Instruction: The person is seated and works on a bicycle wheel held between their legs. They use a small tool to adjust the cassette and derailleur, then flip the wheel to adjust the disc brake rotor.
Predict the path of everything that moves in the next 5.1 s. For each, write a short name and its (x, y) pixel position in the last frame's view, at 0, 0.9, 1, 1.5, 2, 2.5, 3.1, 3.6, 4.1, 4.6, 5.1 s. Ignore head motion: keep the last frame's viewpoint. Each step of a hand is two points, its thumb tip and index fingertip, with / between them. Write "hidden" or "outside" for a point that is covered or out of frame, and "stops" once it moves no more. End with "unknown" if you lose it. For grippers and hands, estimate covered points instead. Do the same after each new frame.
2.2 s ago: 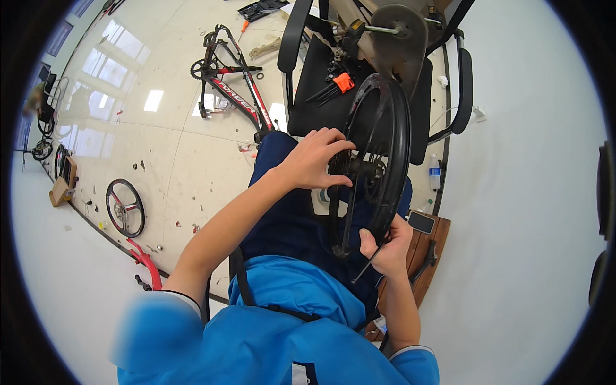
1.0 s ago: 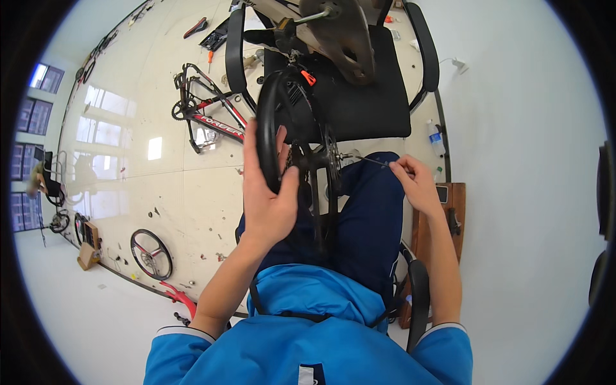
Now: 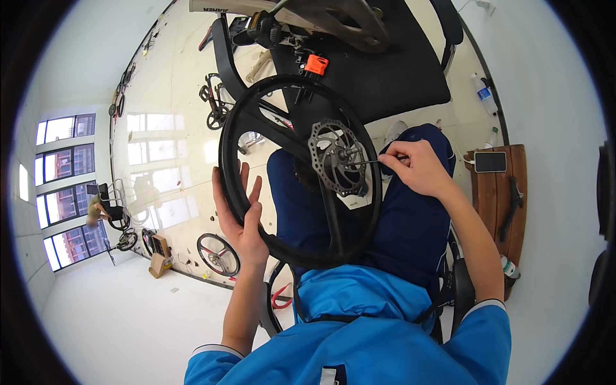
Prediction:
black three-spoke bicycle wheel with brake rotor: (308, 168) (304, 164) (296, 158) (354, 69) (321, 44) (310, 56) (279, 116) (181, 286) (262, 281) (294, 300) (270, 270)
black hex key: (371, 162) (387, 149) (383, 161) (348, 136) (425, 140) (408, 118) (450, 137) (376, 120) hidden hidden hidden
left hand: (255, 207)/(217, 167) (279, 195)/(232, 135) (283, 179)/(242, 103) (326, 21)/outside outside (317, 5)/(300, 15) (259, 109)/(254, 131) (218, 334)/(225, 332) (200, 344)/(202, 330) (136, 273)/(170, 256) (91, 245)/(121, 198)
right hand: (384, 159)/(392, 163) (393, 155)/(402, 163) (397, 158)/(403, 163) (361, 138)/(365, 137) (439, 152)/(440, 153) (427, 130)/(427, 128) (468, 117)/(456, 117) (363, 102)/(358, 115) (420, 160)/(433, 131) (457, 287)/(475, 287) (398, 294)/(455, 257)

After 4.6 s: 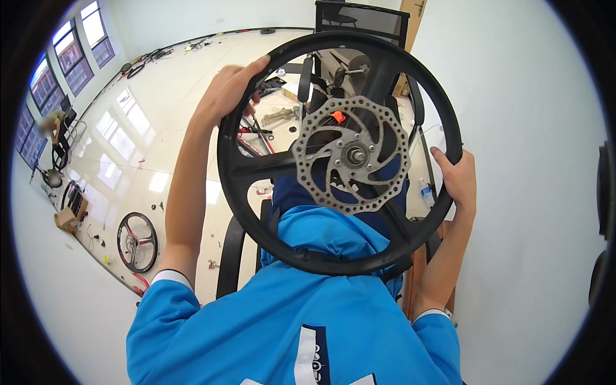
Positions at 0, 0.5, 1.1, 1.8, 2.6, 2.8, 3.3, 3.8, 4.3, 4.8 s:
black three-spoke bicycle wheel with brake rotor: (341, 154) (314, 148) (343, 150) (349, 167) (362, 167) (363, 168) (365, 169) (368, 170) (370, 173) (364, 171)
black hex key: hidden hidden hidden hidden (427, 185) (416, 179) (404, 177) (433, 149) (435, 143) (439, 163)
left hand: (265, 57)/(257, 91) (346, 29)/(301, 42) outside/(304, 12) (381, 17)/(321, 31) (412, 41)/(350, 49) (415, 41)/(350, 47) (421, 43)/(356, 49) (431, 47)/(367, 49) (438, 50)/(373, 50) (430, 51)/(364, 49)
right hand: (434, 149)/(442, 165) (416, 116)/(428, 129) (453, 104)/(465, 119) (454, 131)/(470, 152) (442, 188)/(435, 171) (421, 185)/(421, 170) (412, 181)/(404, 171) (427, 188)/(409, 179) (423, 188)/(408, 182) (420, 188)/(406, 177)

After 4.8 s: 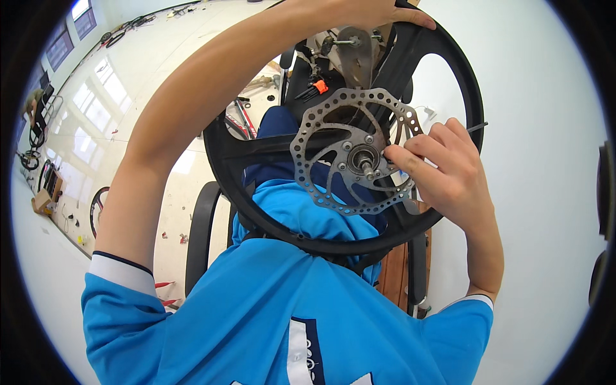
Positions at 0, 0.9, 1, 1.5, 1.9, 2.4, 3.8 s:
black hex key: (435, 141) (425, 136) (432, 132) (426, 167) (414, 147) (403, 140) (326, 279)
left hand: (436, 25)/(362, 13) (442, 27)/(370, 12) (442, 27)/(369, 13) (442, 27)/(369, 13) (437, 26)/(377, 13) (432, 24)/(373, 15) (431, 25)/(362, 14)
right hand: (411, 164)/(398, 150) (437, 79)/(465, 52) (451, 73)/(468, 53) (468, 40)/(475, 65) (442, 25)/(456, 57) (396, 24)/(421, 46) (325, 253)/(329, 248)

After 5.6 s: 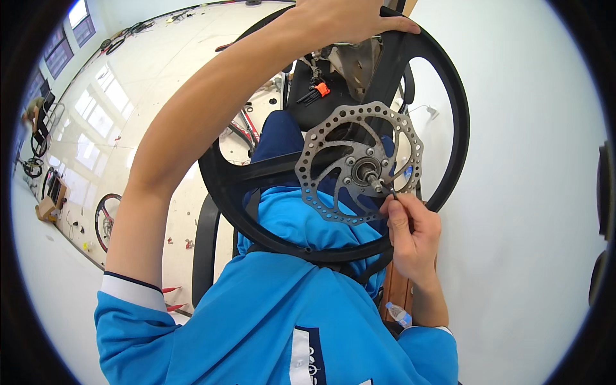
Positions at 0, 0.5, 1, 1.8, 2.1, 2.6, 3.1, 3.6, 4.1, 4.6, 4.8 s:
black three-spoke bicycle wheel with brake rotor: (343, 147) (342, 149) (349, 150) (345, 149) (348, 149) (357, 150) (364, 159) (354, 154) (353, 153) (356, 153) (359, 154)
black hex key: (394, 194) (390, 197) (394, 199) (398, 182) (401, 180) (406, 183) (411, 195) (402, 173) (397, 169) (398, 174) (399, 175)
left hand: (420, 30)/(346, 25) (421, 31)/(348, 26) (433, 37)/(359, 26) (426, 34)/(356, 25) (425, 38)/(358, 26) (430, 44)/(361, 29) (452, 57)/(383, 31) (433, 50)/(369, 31) (430, 50)/(367, 32) (433, 49)/(370, 32) (437, 52)/(374, 34)
right hand: (388, 206)/(384, 206) (393, 208)/(391, 199) (403, 205)/(411, 203) (402, 188)/(401, 189) (404, 187)/(403, 189) (412, 192)/(421, 196) (423, 197)/(438, 191) (410, 182)/(415, 180) (399, 181)/(399, 182) (402, 186)/(419, 189) (402, 186)/(421, 188)

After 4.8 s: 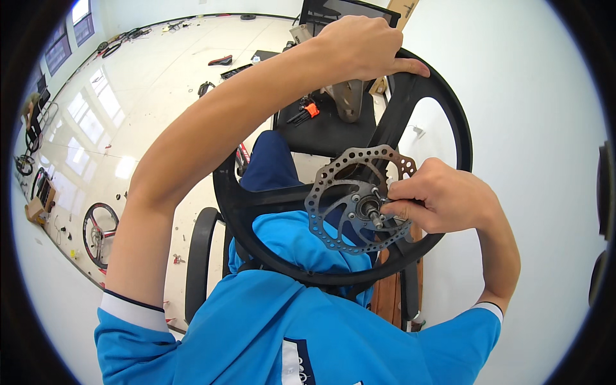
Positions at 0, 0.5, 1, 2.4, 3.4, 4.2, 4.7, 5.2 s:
black hex key: (387, 199) (388, 191) (374, 197) (376, 199) (377, 202) (381, 199) (375, 195) (368, 194)
left hand: (427, 80)/(366, 61) (427, 81)/(371, 60) (418, 77)/(360, 58) (417, 72)/(362, 59) (421, 75)/(368, 59) (429, 78)/(377, 59) (436, 81)/(378, 62) (420, 82)/(365, 61)
right hand: (390, 210)/(407, 211) (394, 201)/(403, 191) (375, 210)/(384, 209) (376, 212)/(386, 210) (375, 209)/(401, 214) (390, 205)/(394, 197) (378, 209)/(389, 198) (379, 203)/(377, 193)

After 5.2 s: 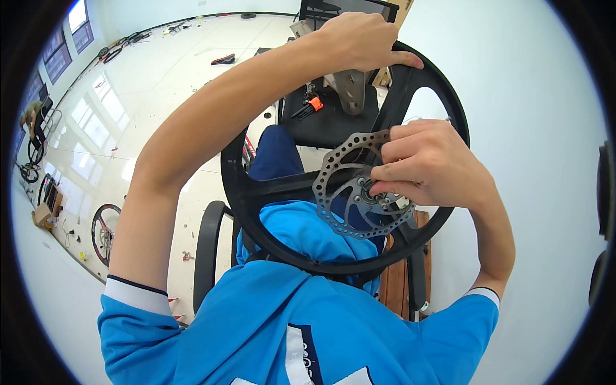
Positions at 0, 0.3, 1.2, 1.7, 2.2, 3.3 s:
black hex key: (372, 181) (379, 144) (388, 220) (370, 205) (366, 205) (365, 206)
left hand: (419, 71)/(365, 53) (417, 70)/(366, 52) (406, 71)/(354, 55) (404, 62)/(354, 51) stops
right hand: (382, 189)/(381, 179) (394, 152)/(388, 147) (394, 222)/(397, 213) (369, 212)/(372, 203) (362, 213)/(367, 205) (367, 214)/(369, 203)

